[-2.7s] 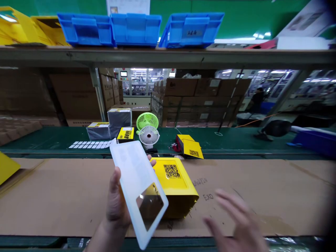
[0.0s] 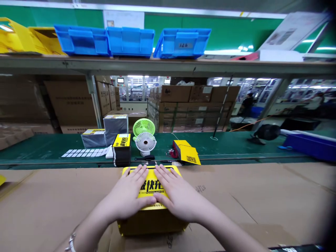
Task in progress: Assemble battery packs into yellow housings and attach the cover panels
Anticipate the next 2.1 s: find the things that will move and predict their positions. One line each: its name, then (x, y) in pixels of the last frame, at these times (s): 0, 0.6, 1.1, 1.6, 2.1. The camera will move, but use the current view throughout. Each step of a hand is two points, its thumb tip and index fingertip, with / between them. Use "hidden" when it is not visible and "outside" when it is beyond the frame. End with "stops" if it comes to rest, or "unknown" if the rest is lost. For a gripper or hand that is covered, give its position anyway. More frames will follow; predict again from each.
yellow plastic housing: (152, 206) (156, 201) (194, 193) (287, 171) (283, 168)
left hand: (152, 197)/(150, 169) (122, 225)/(120, 196) (160, 200)/(165, 191) (157, 202)/(159, 198) (160, 207)/(161, 202)
right hand: (157, 193)/(154, 170) (185, 211)/(180, 206) (178, 223)/(169, 209) (261, 178)/(270, 171) (187, 164)/(187, 153)

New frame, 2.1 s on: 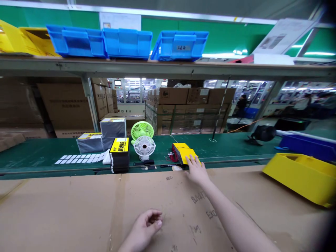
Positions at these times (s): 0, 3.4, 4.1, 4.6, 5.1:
yellow QR code panel with black back and wire: (188, 155) (138, 207) (151, 207) stops
left hand: (163, 222)/(163, 215) (128, 195)/(124, 188) (125, 196)/(131, 194) stops
right hand: (188, 170)/(188, 158) (155, 211)/(147, 205) (161, 205)/(158, 205) stops

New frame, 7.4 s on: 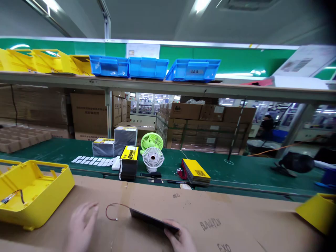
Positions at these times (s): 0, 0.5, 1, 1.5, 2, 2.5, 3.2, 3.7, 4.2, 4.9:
yellow plastic housing: (33, 193) (26, 192) (122, 240) outside outside outside outside outside outside (163, 237)
yellow QR code panel with black back and wire: (154, 222) (175, 206) (193, 185) (159, 191) (155, 192) (153, 191) (154, 199) (154, 201) (153, 208) (152, 188)
left hand: (97, 209)/(96, 204) (65, 191)/(56, 187) (113, 205)/(116, 184) (135, 191)/(136, 182) (128, 185)/(132, 186) (132, 189)/(133, 190) (137, 199)/(143, 189) (138, 201)/(143, 193) (138, 201)/(143, 194) (129, 179)/(133, 179)
right hand: (165, 228)/(162, 222) (183, 217)/(181, 213) (200, 197)/(199, 191) (173, 195)/(172, 193) (173, 196)/(170, 193) (169, 196)/(166, 194) (162, 198)/(148, 181) (165, 202)/(150, 186) (159, 200)/(162, 203) (167, 194)/(166, 195)

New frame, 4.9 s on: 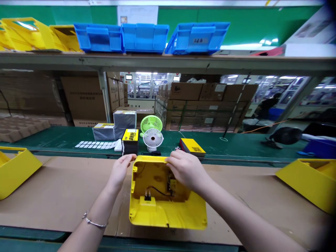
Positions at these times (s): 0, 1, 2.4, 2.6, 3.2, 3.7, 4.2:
yellow plastic housing: (165, 194) (163, 186) (161, 184) stops
yellow QR code panel with black back and wire: (155, 160) (162, 172) stops
yellow printed cover panel with window: hidden hidden (152, 216) (161, 220) (166, 209) (164, 210) (167, 213)
white 3M adhesive backing paper: hidden hidden (152, 216) (161, 220) (166, 209) (164, 210) (167, 213)
left hand: (133, 155)/(136, 156) (143, 152)/(142, 156) (162, 184)/(160, 167) (168, 193)/(166, 178) (157, 188)/(180, 195) (157, 189)/(181, 197) (159, 195)/(184, 203)
right hand: (168, 164)/(167, 166) (174, 159)/(171, 160) (166, 178)/(164, 178) (167, 181)/(167, 183) (175, 171)/(175, 169) (175, 174)/(174, 171) (180, 178)/(177, 182)

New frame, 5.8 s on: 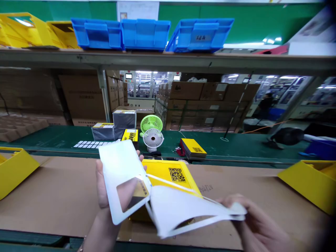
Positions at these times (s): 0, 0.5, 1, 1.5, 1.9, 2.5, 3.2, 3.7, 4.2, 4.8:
yellow plastic housing: (164, 190) (164, 190) (164, 190) (164, 190) (164, 190) (164, 190) (164, 190) (164, 190) (165, 194) (187, 183)
yellow printed cover panel with window: (124, 181) (127, 175) (151, 194) (174, 178) (165, 175) (165, 176) (162, 175) (163, 177) (163, 178) hidden
left hand: (103, 163)/(129, 148) (103, 158)/(131, 145) (122, 165)/(146, 154) (165, 206)/(167, 161) (163, 200)/(161, 167) (155, 193)/(155, 163) (163, 190)/(161, 162) (170, 190)/(165, 163) unknown

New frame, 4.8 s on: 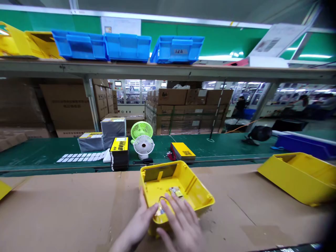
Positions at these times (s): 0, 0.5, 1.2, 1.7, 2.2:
yellow plastic housing: (174, 193) (256, 180) (260, 174) stops
left hand: (153, 201)/(144, 187) (157, 204)/(160, 200) (164, 211)/(163, 208) unknown
right hand: (169, 221)/(166, 200) (244, 196)/(244, 184) (205, 170)/(205, 165) (178, 156)/(181, 153) (178, 158)/(180, 157)

